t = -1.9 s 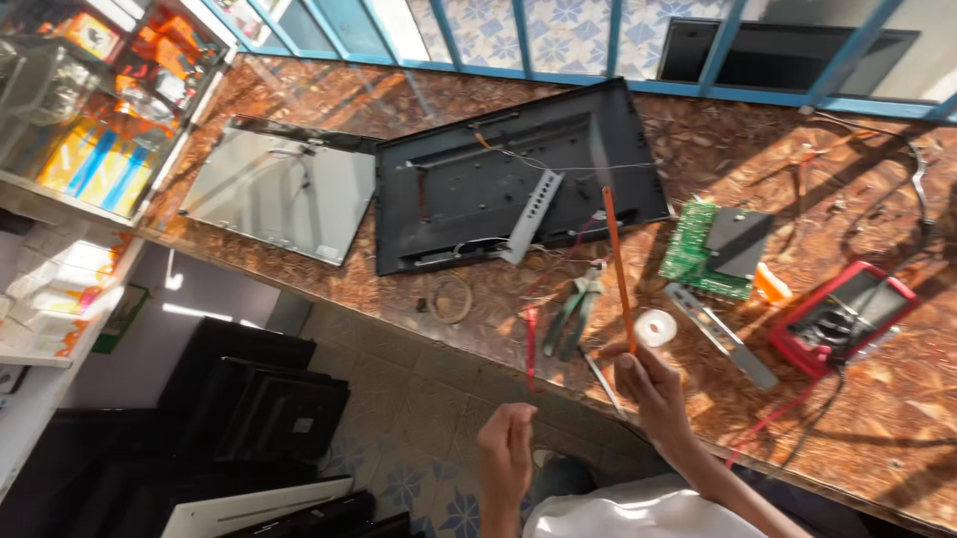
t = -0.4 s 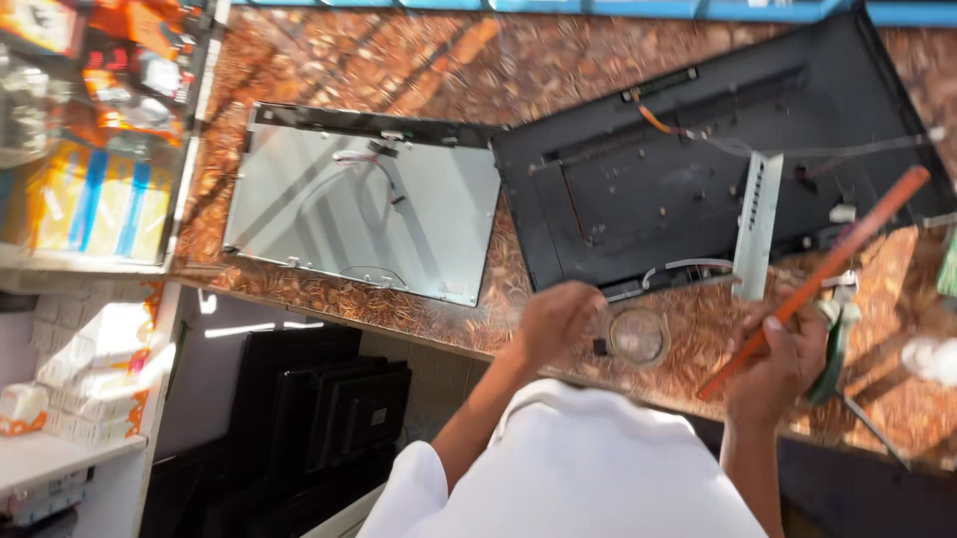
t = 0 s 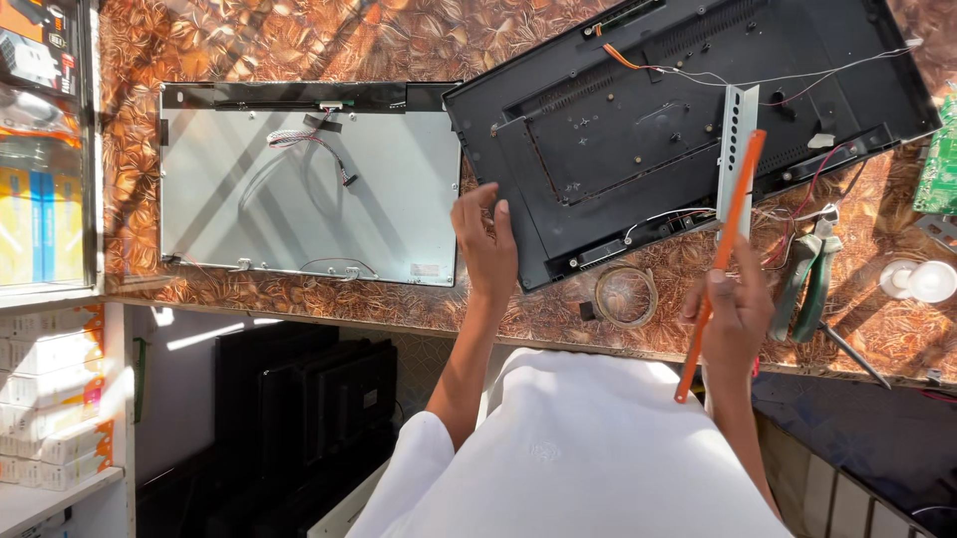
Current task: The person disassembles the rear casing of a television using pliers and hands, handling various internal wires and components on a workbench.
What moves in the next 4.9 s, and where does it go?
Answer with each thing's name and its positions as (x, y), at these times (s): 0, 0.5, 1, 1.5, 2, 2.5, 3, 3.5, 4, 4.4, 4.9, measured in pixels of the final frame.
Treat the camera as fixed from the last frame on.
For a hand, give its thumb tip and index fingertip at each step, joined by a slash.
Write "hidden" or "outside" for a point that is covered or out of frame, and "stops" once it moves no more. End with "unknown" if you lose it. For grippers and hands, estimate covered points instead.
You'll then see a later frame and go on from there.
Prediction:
orange hacksaw blade: (721, 266) (610, 269) (612, 279) (601, 265) (590, 234) (616, 250) (616, 257) (671, 179) (641, 87) (618, 44) (563, 64)
left hand: (495, 204)/(496, 184) (492, 141)/(500, 122) (505, 145)/(502, 122) (515, 156)/(506, 134) (517, 152)/(508, 133) (516, 159)/(510, 139) (519, 165)/(514, 142) (521, 167)/(514, 147) stops
right hand: (720, 270)/(732, 235) (610, 260)/(601, 221) (610, 262)/(599, 225) (594, 243)/(582, 207) (582, 210)/(570, 174) (611, 225)/(602, 192) (609, 227)/(592, 198) (634, 183)/(618, 170) (603, 112)/(581, 117) (621, 76)/(556, 100) (566, 66)/(549, 116)

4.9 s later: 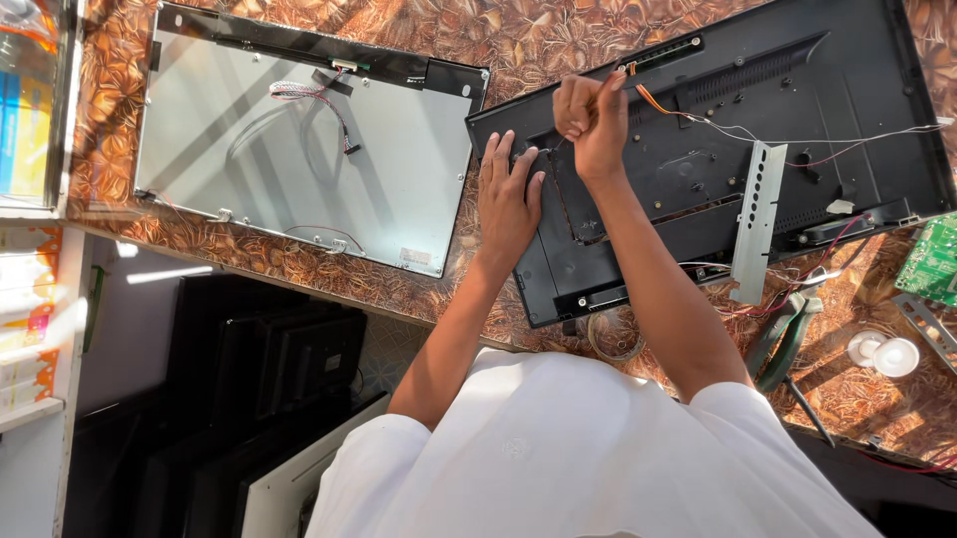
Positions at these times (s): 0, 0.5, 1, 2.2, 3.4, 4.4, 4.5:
orange hacksaw blade: (610, 78) (545, 75) (553, 41) (563, 260) (572, 225) (597, 228) (595, 229)
right hand: (614, 81)/(582, 127) (559, 96)/(552, 138) (573, 80)/(536, 117) (562, 248)/(564, 204) (581, 246)/(572, 206) (594, 241)/(588, 199) (594, 242)/(586, 199)

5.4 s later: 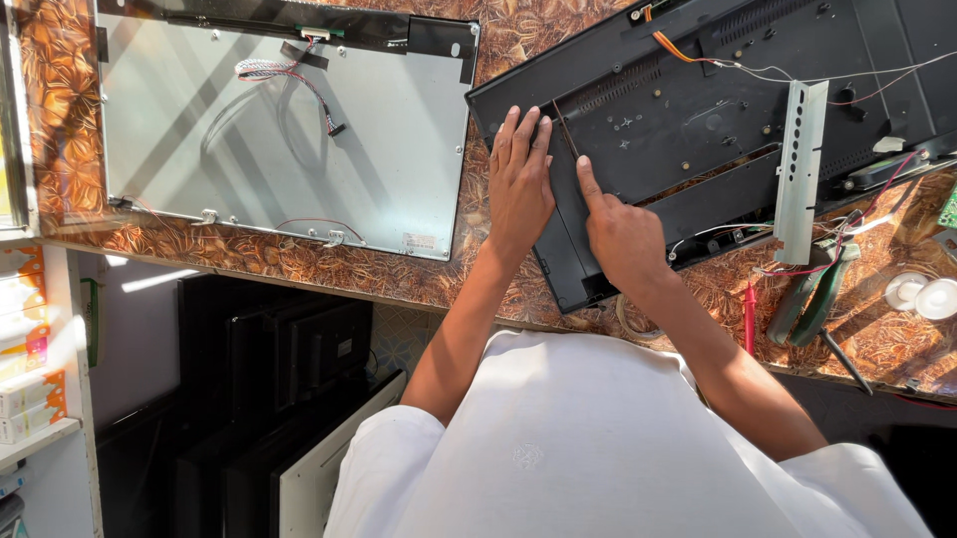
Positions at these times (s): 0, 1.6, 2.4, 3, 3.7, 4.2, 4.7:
orange hacksaw blade: (595, 194) (719, 168) (729, 178) stops
green-handled cutting pliers: (815, 285) (815, 285) (716, 197) (642, 131) (632, 141) (631, 142) (623, 135)
right hand: (598, 207)/(580, 161) (737, 166)/(771, 116) unknown

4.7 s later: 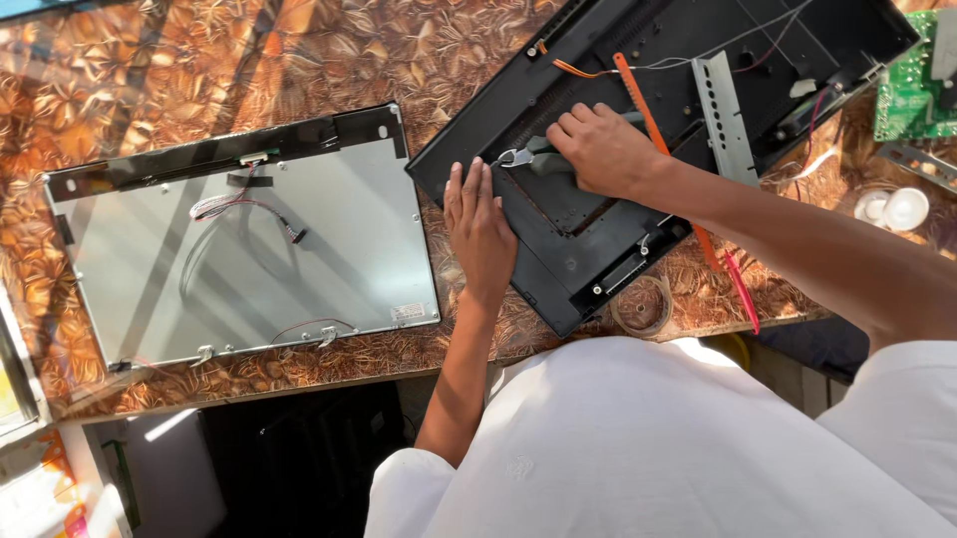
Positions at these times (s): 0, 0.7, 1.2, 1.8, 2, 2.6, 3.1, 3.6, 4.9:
black plastic TV rear casing: (655, 120) (659, 120) (658, 122) (663, 118) (666, 119) (665, 117) (665, 116) (678, 115) (635, 126)
left hand: (497, 198)/(487, 165) (496, 196)/(487, 165) (495, 198)/(488, 166) (496, 196)/(491, 165) (497, 196)/(491, 165) (496, 196)/(493, 166) (496, 195)/(492, 166) (510, 192)/(505, 160) (490, 164)/(487, 169)
right hand: (575, 152)/(556, 128) (567, 149)/(550, 115) (557, 154)/(541, 119) (560, 165)/(543, 126) (564, 166)/(548, 126) (560, 163)/(544, 128) (559, 161)/(547, 137) (581, 172)/(558, 142) (563, 172)/(543, 128)

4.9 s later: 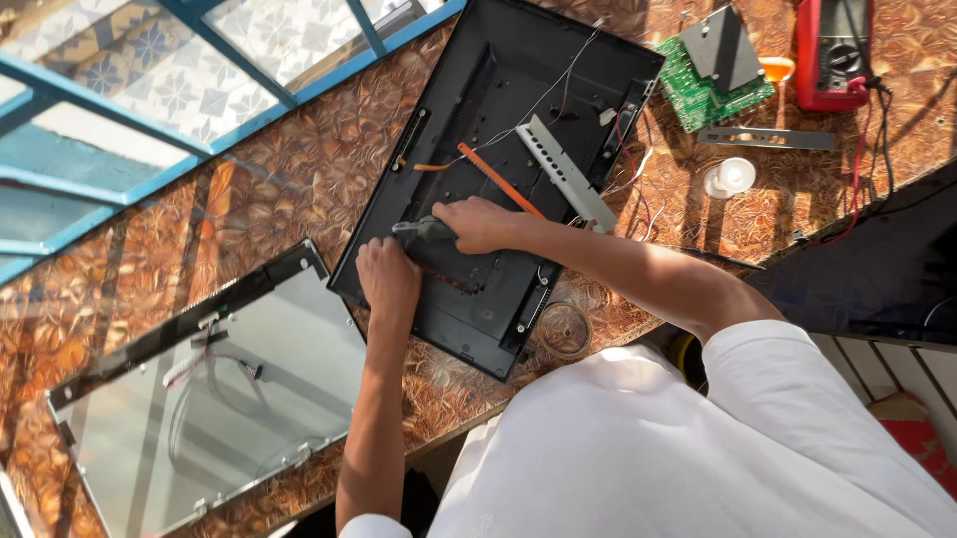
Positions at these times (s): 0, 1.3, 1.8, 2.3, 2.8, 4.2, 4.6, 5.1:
green-handled cutting pliers: (446, 227) (469, 230) (466, 235) (467, 236) (467, 231) (472, 205) (462, 228) (459, 239)
left hand: (397, 250)/(397, 255) (368, 245)/(379, 231) (372, 244)/(384, 232) (377, 243)/(390, 233) (377, 244)/(390, 234) (373, 245)/(384, 234) stops
right hand: (461, 237)/(433, 209) (476, 245)/(443, 212) (466, 243)/(443, 212) (455, 237)/(452, 222) (463, 237)/(446, 219) (472, 228)/(442, 190) (464, 245)/(431, 211) (456, 248)/(422, 216)

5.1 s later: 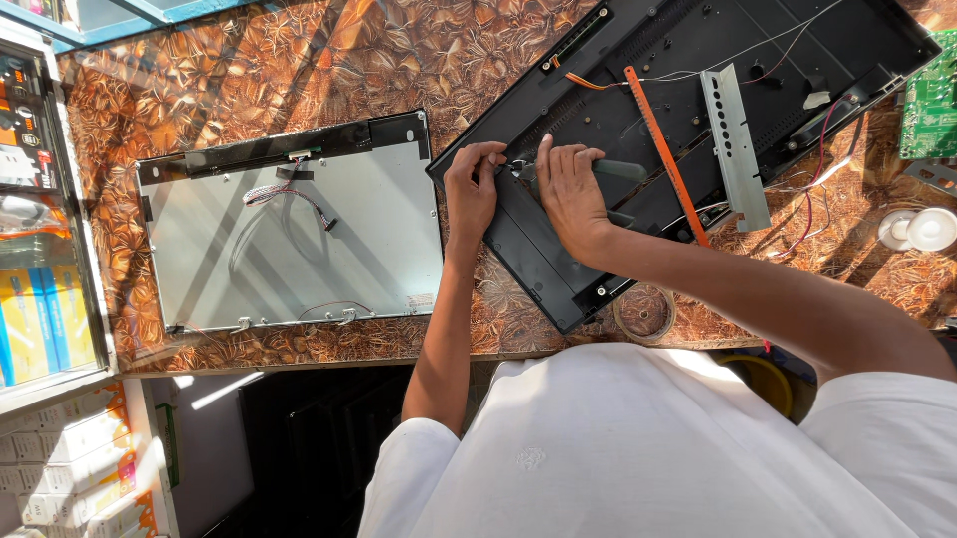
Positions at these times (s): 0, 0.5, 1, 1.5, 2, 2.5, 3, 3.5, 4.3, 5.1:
green-handled cutting pliers: (571, 179) (572, 170) (571, 133) (579, 168) (582, 186) (574, 187) (580, 164) (572, 161) (596, 163) (574, 142)
left hand: (487, 150)/(504, 143) (489, 152)/(505, 145) (490, 156)/(504, 145) (483, 152)/(500, 142) (484, 153)/(502, 144) (484, 154)/(500, 145) (483, 153)/(499, 143) (484, 152)/(499, 141) (496, 171)/(519, 166) (478, 157)/(498, 150)
right hand: (562, 186)/(545, 139) (559, 170)/(556, 145) (581, 146)/(550, 132) (578, 185)/(542, 132) (568, 199)/(558, 142) (567, 200)/(565, 145) (571, 179)/(550, 136) (572, 174)/(555, 134) (585, 175)/(575, 130) (570, 159)/(551, 130)

